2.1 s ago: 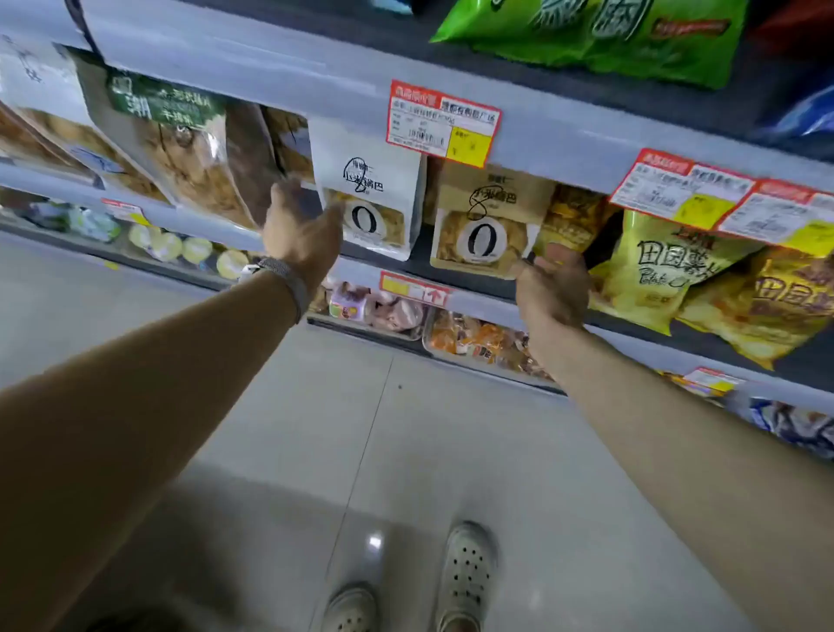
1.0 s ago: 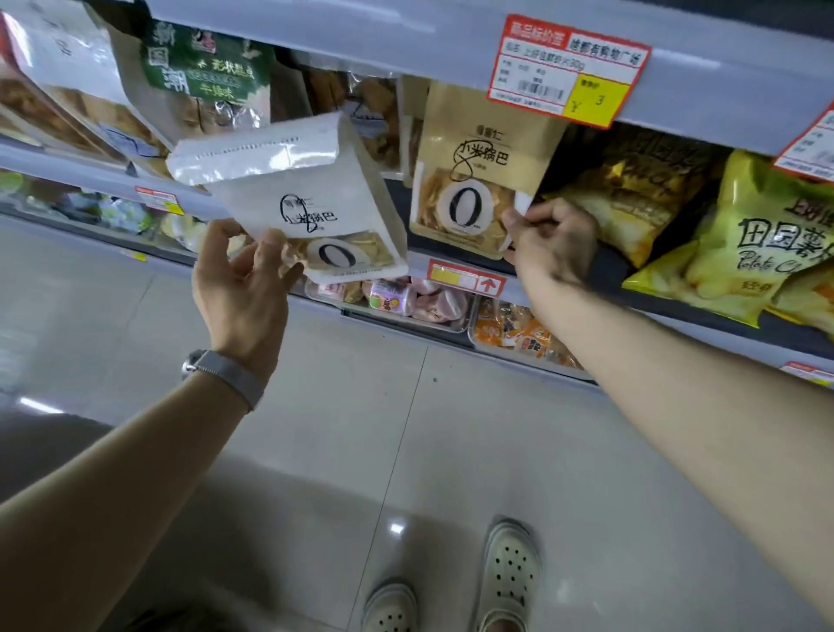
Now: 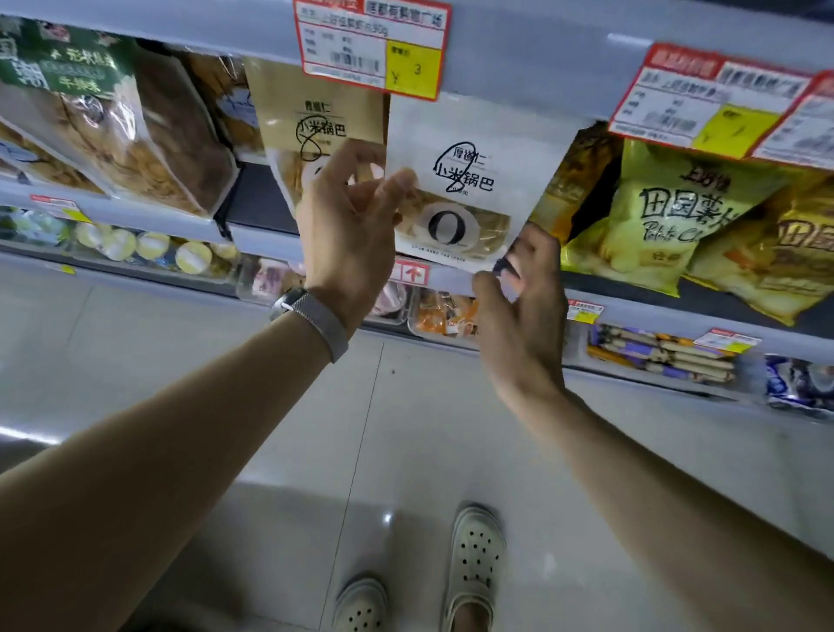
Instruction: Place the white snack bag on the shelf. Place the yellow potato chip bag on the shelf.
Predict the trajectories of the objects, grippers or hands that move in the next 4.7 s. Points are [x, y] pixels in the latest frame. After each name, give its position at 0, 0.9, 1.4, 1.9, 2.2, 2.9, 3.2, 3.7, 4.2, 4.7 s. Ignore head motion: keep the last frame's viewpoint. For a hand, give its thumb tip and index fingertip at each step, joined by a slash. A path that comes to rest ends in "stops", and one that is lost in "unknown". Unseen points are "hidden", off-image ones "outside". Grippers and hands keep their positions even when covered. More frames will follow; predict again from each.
white snack pouch: [467, 182] [460, 171] [455, 173] [443, 181] stops
lime-yellow potato chip bag: [665, 219] [665, 219] [665, 219] [665, 219] [665, 219] [660, 211] [668, 212] [551, 292] [524, 294] [722, 307]
golden potato chip bag: [775, 254] [775, 254] [775, 254] [775, 254] [775, 254] [769, 236] [770, 238] [715, 223] [621, 205] [580, 228]
left hand: [402, 174]/[393, 173] [406, 221]/[414, 171] [423, 252]/[408, 184] [459, 344]/[461, 315] [555, 339]/[547, 301] [711, 244]/[617, 190] [732, 237]/[637, 204] [615, 324]/[533, 294] [589, 330]/[509, 299] [807, 353]/[704, 308]
right hand: [483, 279]/[503, 227] [476, 259]/[501, 199] [469, 277]/[495, 212] [561, 321]/[566, 310] [707, 336]/[708, 311] [776, 264]/outside [778, 269]/[831, 236] [714, 276]/[768, 230] [633, 240]/[680, 202] [815, 350]/[799, 331]

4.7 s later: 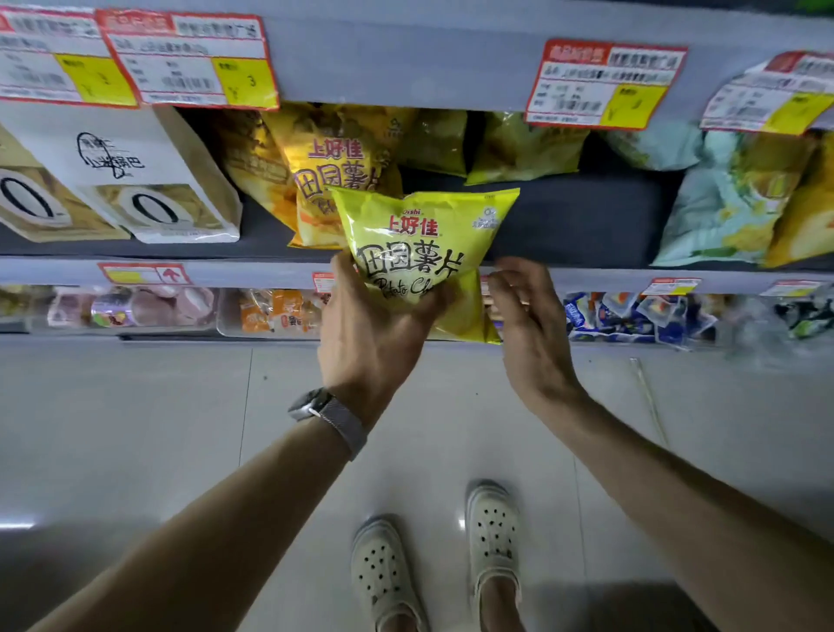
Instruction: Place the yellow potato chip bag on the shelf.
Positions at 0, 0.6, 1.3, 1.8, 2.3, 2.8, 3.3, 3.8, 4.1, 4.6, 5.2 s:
lime-yellow potato chip bag: [424, 254] [507, 186] [489, 188] [468, 212] stops
golden potato chip bag: [805, 208] [805, 208] [805, 208] [805, 208] [805, 208] [805, 208] outside outside outside outside [832, 262]
left hand: [455, 282]/[379, 257] [538, 222]/[479, 165] [508, 249]/[439, 190] [604, 357]/[566, 318] outside/[812, 336] outside unknown
right hand: [493, 278]/[495, 264] [515, 225]/[548, 175] [517, 235]/[549, 192] [649, 329]/[641, 319] outside outside outside outside outside outside outside

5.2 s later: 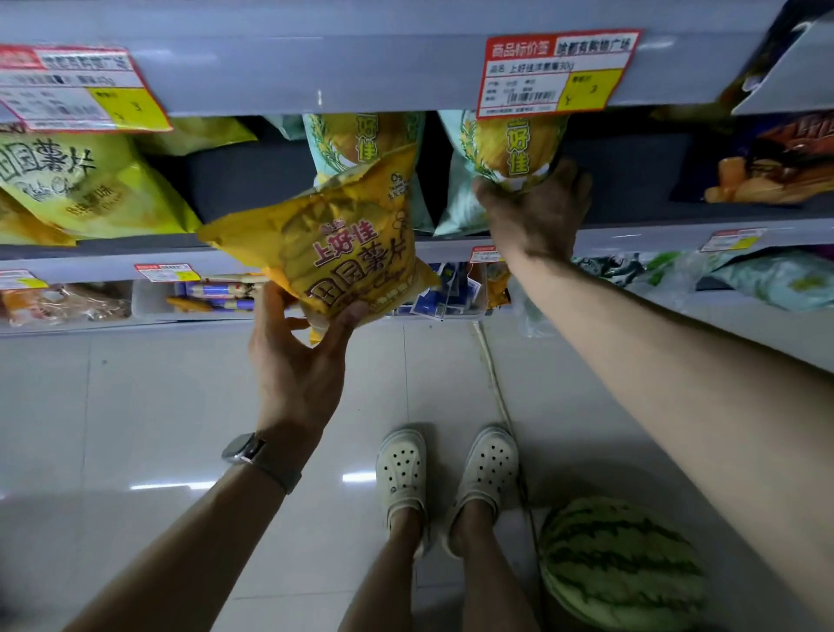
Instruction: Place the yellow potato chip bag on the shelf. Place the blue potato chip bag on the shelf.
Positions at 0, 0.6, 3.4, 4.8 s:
golden potato chip bag: [336, 245] [540, 229] [663, 167] [663, 167]
blue potato chip bag: [762, 163] [762, 163] [738, 186] outside
golden potato chip bag: outside outside outside [742, 171]
left hand: [357, 302]/[308, 281] [531, 280]/[488, 256] outside/[796, 174] outside
right hand: [475, 180]/[540, 171] [607, 286]/[602, 277] outside outside

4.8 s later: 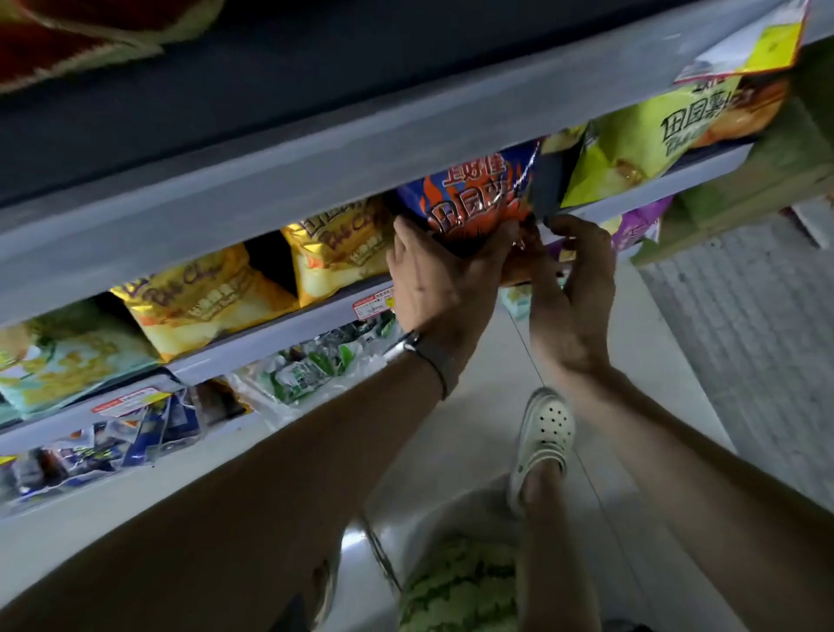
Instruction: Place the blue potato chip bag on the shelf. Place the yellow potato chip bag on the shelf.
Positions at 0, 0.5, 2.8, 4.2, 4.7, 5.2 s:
blue potato chip bag: [472, 202] [486, 176] [514, 180] stops
lime-yellow potato chip bag: [645, 141] [645, 141] hidden [747, 188] [741, 134] [735, 87]
blue potato chip bag: [745, 111] [745, 111] hidden [635, 149] stops
left hand: [517, 224]/[433, 212] [497, 212]/[454, 179] unknown
right hand: [541, 242]/[546, 226] [510, 200]/[512, 181] unknown

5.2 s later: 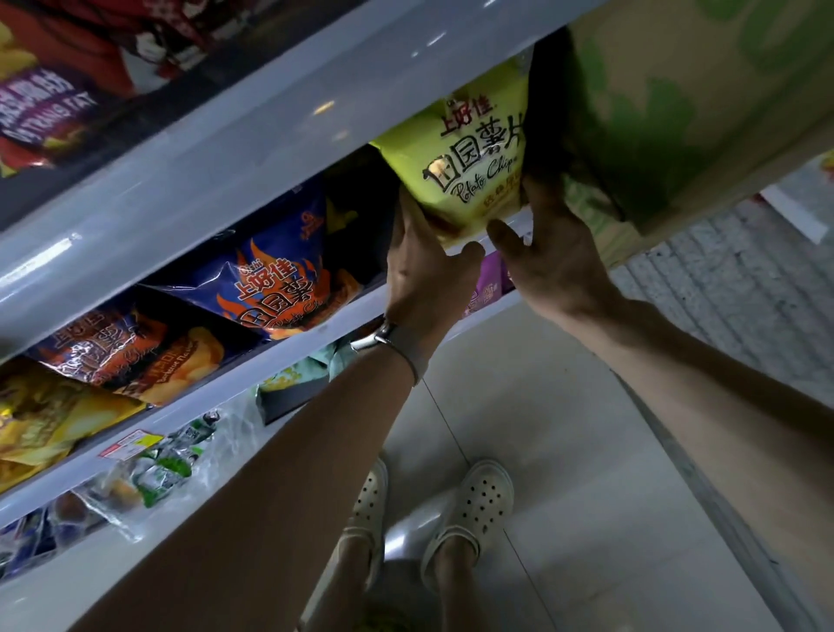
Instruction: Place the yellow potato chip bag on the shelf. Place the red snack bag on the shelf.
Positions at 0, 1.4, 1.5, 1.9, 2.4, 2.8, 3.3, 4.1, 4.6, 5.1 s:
lime-yellow potato chip bag: [467, 154] [456, 204] stops

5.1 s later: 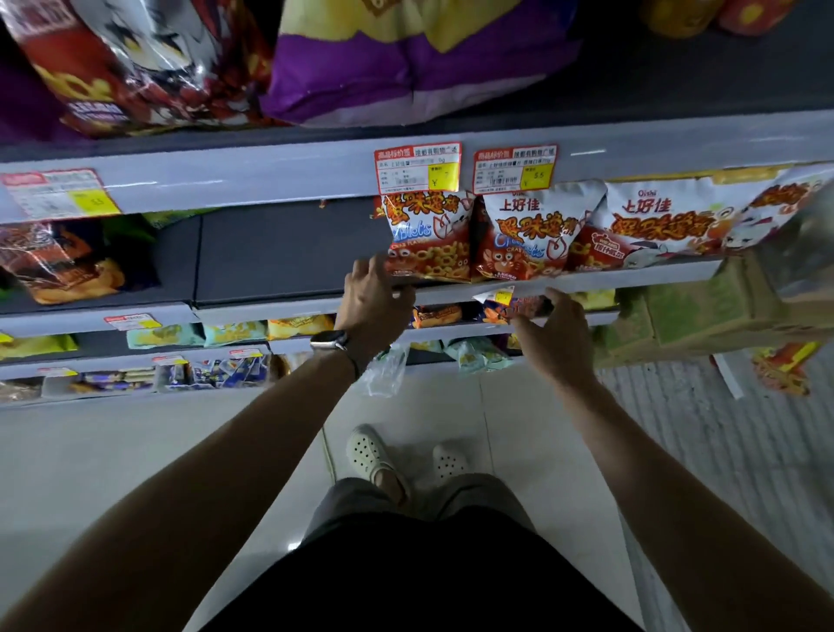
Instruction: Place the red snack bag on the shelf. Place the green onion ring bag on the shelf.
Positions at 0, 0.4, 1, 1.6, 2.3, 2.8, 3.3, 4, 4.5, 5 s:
green onion rings bag: outside outside outside outside outside outside outside outside [42, 269] [116, 257]
blue potato chip bag: [63, 261] [63, 261] [63, 261] [63, 261] [56, 256] [45, 265] outside outside outside outside
left hand: [409, 286]/[394, 260] [318, 366]/[309, 346] [36, 403]/[45, 381] outside outside outside outside outside outside [51, 320]/[26, 267]
right hand: [514, 314]/[535, 297] [382, 351]/[390, 321] [95, 350]/[122, 312] [36, 317]/[106, 268] [44, 288]/[100, 265] [58, 303]/[86, 300] outside outside [22, 333]/[65, 311] [95, 286]/[126, 268]

